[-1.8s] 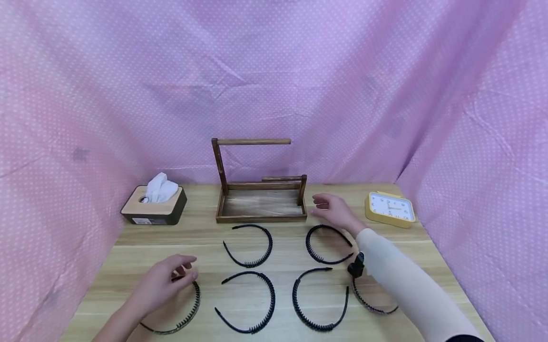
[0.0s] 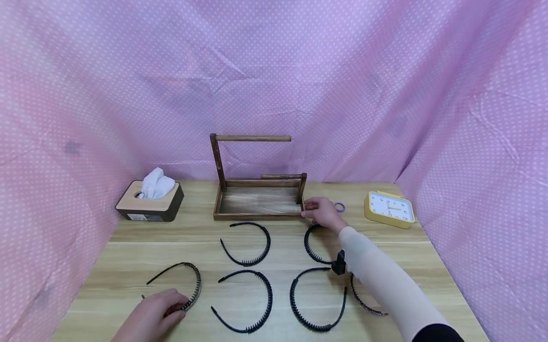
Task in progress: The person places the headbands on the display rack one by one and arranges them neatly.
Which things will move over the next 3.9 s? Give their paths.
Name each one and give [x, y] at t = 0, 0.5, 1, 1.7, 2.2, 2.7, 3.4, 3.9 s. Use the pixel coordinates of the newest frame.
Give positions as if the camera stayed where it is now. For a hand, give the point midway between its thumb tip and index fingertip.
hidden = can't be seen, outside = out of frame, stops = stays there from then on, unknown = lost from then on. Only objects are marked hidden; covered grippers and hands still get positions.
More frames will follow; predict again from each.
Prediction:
black headband with pale teeth: [199, 281] [204, 247] [233, 189] [280, 172] [292, 175] [295, 175] stops
left hand: [184, 314] [192, 279] [228, 213] [279, 187] [291, 188] [295, 188] [279, 187] [251, 231]

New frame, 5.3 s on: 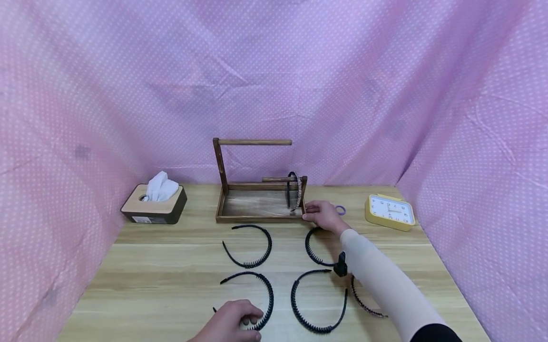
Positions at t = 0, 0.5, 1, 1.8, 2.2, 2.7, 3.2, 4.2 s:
dark toothed headband: [271, 300] [271, 300] [268, 283] [250, 207] [249, 178] [277, 175] [285, 181] [285, 179]
left hand: [261, 334] [259, 334] [255, 324] [242, 242] [246, 203] [276, 192] [284, 196] [285, 195]

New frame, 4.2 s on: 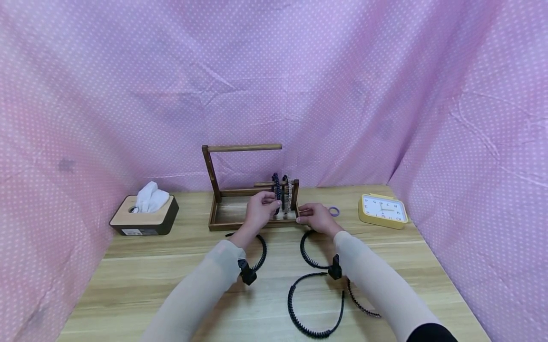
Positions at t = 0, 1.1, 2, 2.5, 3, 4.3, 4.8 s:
dark toothed headband: [264, 250] [264, 250] [264, 250] [263, 252] [262, 247] [245, 179] [261, 180]
left hand: [277, 199] [246, 260] [248, 276] [247, 278] [242, 275] [237, 199] [257, 198]

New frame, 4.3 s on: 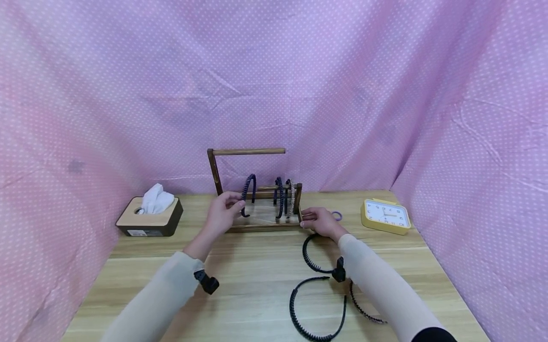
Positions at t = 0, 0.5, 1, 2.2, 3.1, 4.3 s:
dark toothed headband: [248, 181] [265, 183] [269, 186] stops
left hand: [240, 201] [260, 200] [269, 201] [243, 200] [212, 219] [211, 221]
right hand: [299, 219] [299, 220] [299, 219] [300, 219] [299, 220] [335, 242]

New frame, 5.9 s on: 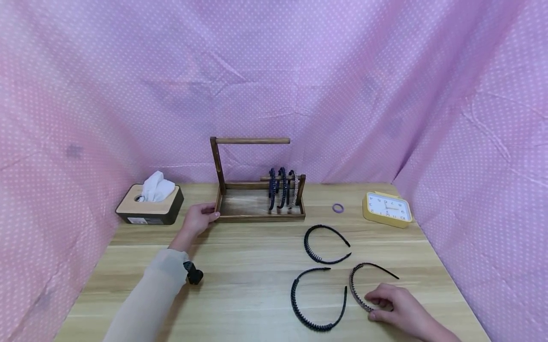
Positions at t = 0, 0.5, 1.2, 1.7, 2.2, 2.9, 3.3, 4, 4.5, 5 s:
black headband with pink teeth: [351, 283] [352, 278] [370, 244] [353, 192] [326, 146] [283, 129] [252, 133] [224, 140] stops
right hand: [367, 311] [366, 308] [381, 265] [360, 217] [328, 167] [282, 145] [251, 148] [222, 154] stops

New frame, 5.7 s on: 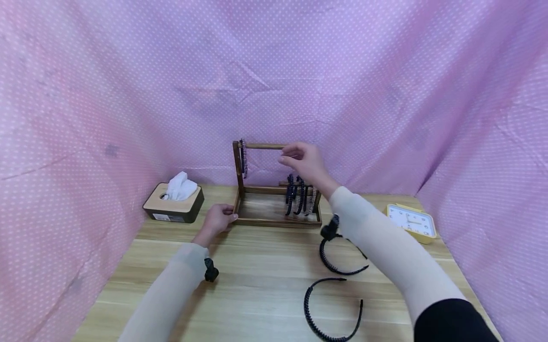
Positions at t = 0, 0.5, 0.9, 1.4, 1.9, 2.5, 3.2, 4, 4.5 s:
dark toothed headband: [322, 253] [322, 253] [322, 253] [322, 253] [323, 250] [322, 249] [331, 237] [334, 173] [320, 145]
right hand: [278, 156] [327, 208] [333, 249] [330, 265] [325, 267] [326, 269] [334, 254] [339, 189] [322, 161]

